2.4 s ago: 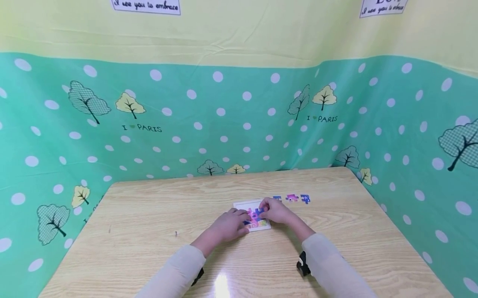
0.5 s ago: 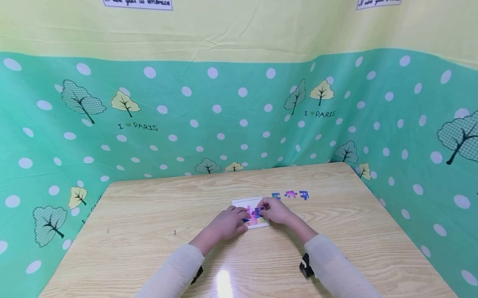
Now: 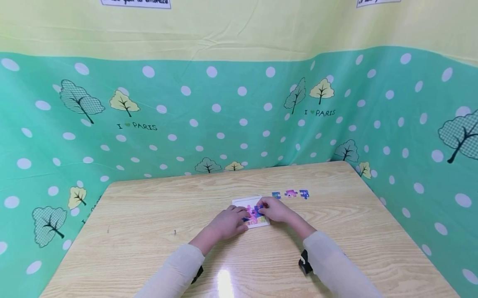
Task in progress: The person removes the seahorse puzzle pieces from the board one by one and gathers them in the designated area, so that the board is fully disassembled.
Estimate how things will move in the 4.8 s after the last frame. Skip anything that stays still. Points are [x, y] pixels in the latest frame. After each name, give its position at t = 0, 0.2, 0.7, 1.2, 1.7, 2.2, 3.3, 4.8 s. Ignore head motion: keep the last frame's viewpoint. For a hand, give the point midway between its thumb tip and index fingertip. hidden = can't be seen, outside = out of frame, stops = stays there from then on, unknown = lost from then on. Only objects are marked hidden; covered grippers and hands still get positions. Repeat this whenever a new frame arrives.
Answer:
right hand: [256, 212] [256, 211] [256, 211] [257, 209] [256, 208] [256, 206] [260, 206] [267, 206]

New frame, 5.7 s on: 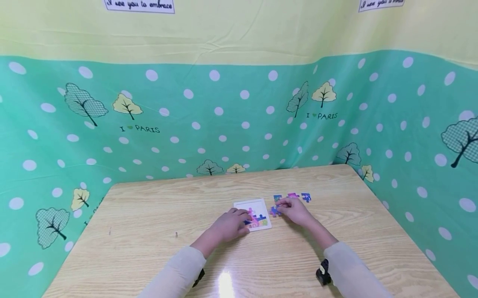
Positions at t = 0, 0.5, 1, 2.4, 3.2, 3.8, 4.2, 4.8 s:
blue jigsaw piece with a pink patch: [274, 211] [278, 212] [283, 211] [293, 211] [299, 210] [306, 209] stops
right hand: [275, 208] [279, 209] [283, 208] [294, 208] [300, 207] [308, 205] [311, 205] [312, 204]

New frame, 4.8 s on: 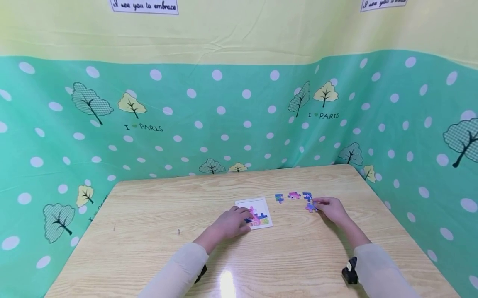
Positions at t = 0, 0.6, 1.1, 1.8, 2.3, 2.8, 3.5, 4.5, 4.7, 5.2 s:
right hand: [313, 203] [313, 204] [313, 204] [313, 204] [313, 203] [310, 206] [310, 206] [311, 204] [309, 202] [299, 200]

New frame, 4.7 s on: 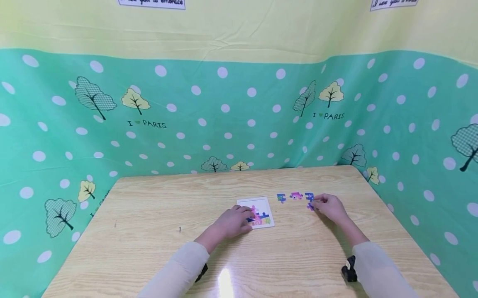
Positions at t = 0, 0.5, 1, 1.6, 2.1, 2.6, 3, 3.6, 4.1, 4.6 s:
right hand: [312, 202] [301, 200] [290, 201] [273, 204] [260, 207] [254, 211] stops

